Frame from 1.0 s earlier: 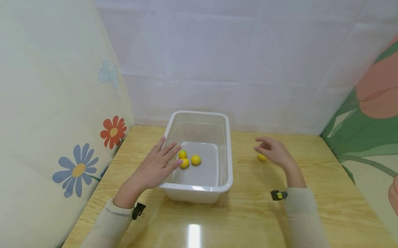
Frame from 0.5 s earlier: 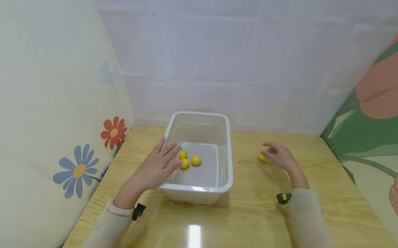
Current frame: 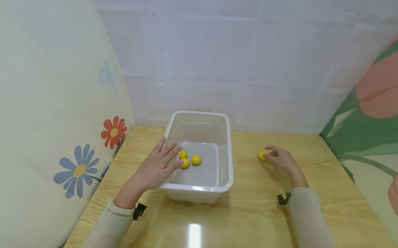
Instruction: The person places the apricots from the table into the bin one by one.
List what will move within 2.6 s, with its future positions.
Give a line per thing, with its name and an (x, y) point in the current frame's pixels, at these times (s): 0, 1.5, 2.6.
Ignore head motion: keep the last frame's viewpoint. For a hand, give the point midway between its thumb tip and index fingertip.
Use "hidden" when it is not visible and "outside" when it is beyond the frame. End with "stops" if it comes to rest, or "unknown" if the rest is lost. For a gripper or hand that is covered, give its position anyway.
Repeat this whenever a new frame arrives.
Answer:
yellow apricot: (262, 156) (261, 151) (247, 142)
right hand: (257, 151) (255, 151) (242, 142)

